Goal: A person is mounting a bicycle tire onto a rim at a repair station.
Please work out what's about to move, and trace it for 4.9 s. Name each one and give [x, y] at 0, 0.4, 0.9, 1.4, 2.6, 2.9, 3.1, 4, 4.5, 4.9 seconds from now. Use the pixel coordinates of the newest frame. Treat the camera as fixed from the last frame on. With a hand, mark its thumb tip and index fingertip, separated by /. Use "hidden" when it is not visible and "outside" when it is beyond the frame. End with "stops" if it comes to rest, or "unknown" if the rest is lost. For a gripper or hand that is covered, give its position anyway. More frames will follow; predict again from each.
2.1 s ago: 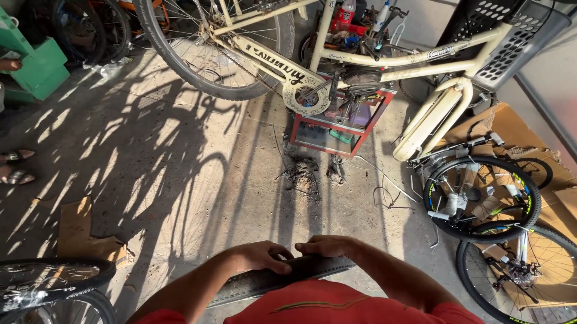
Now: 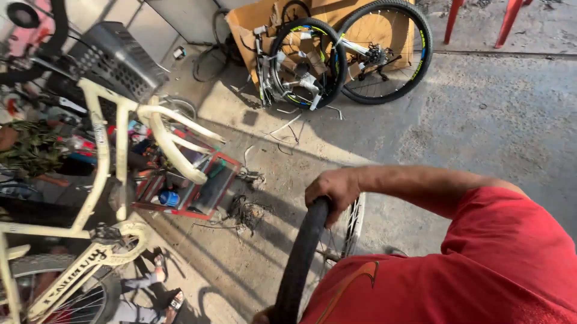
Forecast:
spoked bicycle wheel with black tire: [317, 257] [334, 249] [343, 225] [300, 224] [262, 245] [270, 236] [274, 235] [282, 229] [279, 230] [274, 234]
left hand: [250, 312]/[267, 304] [287, 294]/[306, 294] [296, 285]/[284, 266] [220, 284]/[206, 269] [183, 255]/[172, 257] [197, 247]/[186, 245] [203, 239]/[185, 252] [209, 234]/[183, 232] [196, 254]/[179, 260] [189, 275]/[174, 294]
right hand: [327, 227]/[313, 211] [364, 202]/[350, 188] [367, 173]/[358, 161] [331, 158]/[331, 141] [242, 163]/[245, 142] [226, 177]/[230, 160] [227, 175]/[237, 156] [249, 159]/[251, 130] [263, 156]/[275, 137] [279, 150]/[296, 137]

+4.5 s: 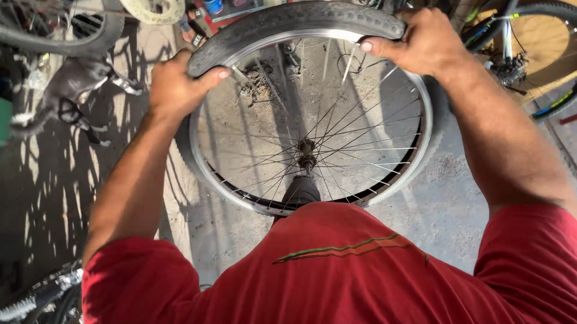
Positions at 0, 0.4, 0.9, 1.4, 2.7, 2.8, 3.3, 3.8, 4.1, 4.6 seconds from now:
spoked bicycle wheel with black tire: [307, 126] [295, 124] [301, 124] [311, 117] [278, 120] [279, 118] [279, 121] [283, 123] [278, 129] [297, 128]
left hand: [223, 72]/[200, 62] [197, 84]/[170, 86] [196, 95]/[185, 93] [195, 101]/[195, 102] [222, 39]/[199, 41] [223, 39]/[202, 38] [228, 39]/[212, 26] [217, 71]/[178, 49] [224, 76]/[199, 56] [248, 156]/[238, 142]
right hand: [365, 48]/[390, 43] [381, 59]/[401, 64] [417, 96]/[413, 108] [432, 106]/[422, 117] [311, 52]/outside [313, 52]/outside [329, 45]/outside [329, 48]/outside [283, 46]/[299, 11] [349, 71]/[334, 19]

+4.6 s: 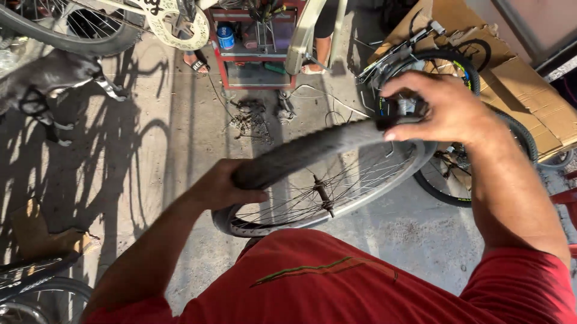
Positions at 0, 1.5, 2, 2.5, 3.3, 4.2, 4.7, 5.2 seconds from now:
spoked bicycle wheel with black tire: [323, 180] [265, 151] hidden hidden [209, 266] [17, 238] [84, 197] [190, 217]
left hand: [265, 197]/[255, 180] [248, 176]/[249, 145] unknown
right hand: [384, 141]/[377, 95] [257, 161]/[262, 149] [320, 142]/[323, 145] [332, 164]/[336, 166] [240, 254]/[239, 230] [1, 284]/[19, 245] [80, 194]/[60, 164] [249, 249]/[264, 228]

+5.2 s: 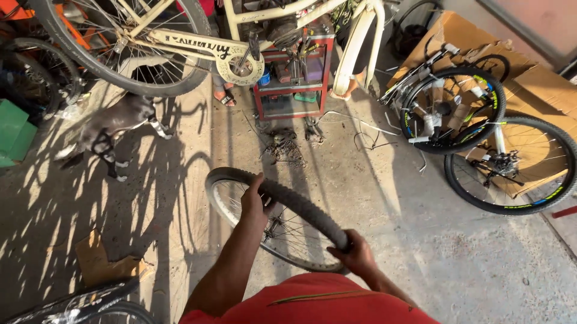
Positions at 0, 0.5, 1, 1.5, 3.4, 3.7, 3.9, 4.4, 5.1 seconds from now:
spoked bicycle wheel with black tire: [275, 221] [312, 190] [286, 196] [302, 187] [319, 173] [304, 177] [329, 169] [328, 163] [395, 140]
left hand: [259, 174]/[261, 180] [248, 178]/[235, 162] [277, 119]/[232, 106] [292, 92]/[261, 98] [226, 143]/[212, 143] [229, 109]/[218, 122] [233, 103]/[221, 120] [237, 90]/[232, 104] [355, 63]/[344, 70]
right hand: [328, 250]/[337, 231] [353, 109]/[357, 101] [305, 112]/[306, 110] [318, 102]/[331, 112] unknown

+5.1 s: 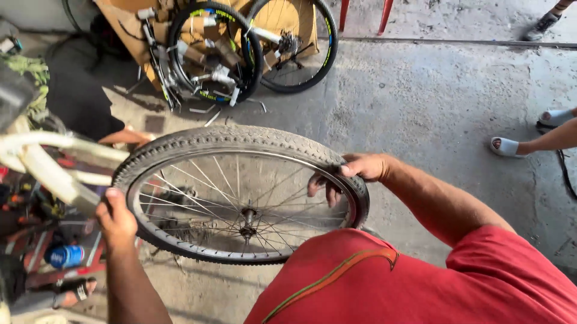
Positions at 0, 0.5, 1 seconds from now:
spoked bicycle wheel with black tire: [242, 202] [303, 107] [311, 31]
left hand: [109, 189]/[112, 197] [172, 68]/[179, 83] [201, 3]/[204, 17]
right hand: [342, 171]/[320, 188] [413, 85]/[378, 107] [399, 24]/[385, 20]

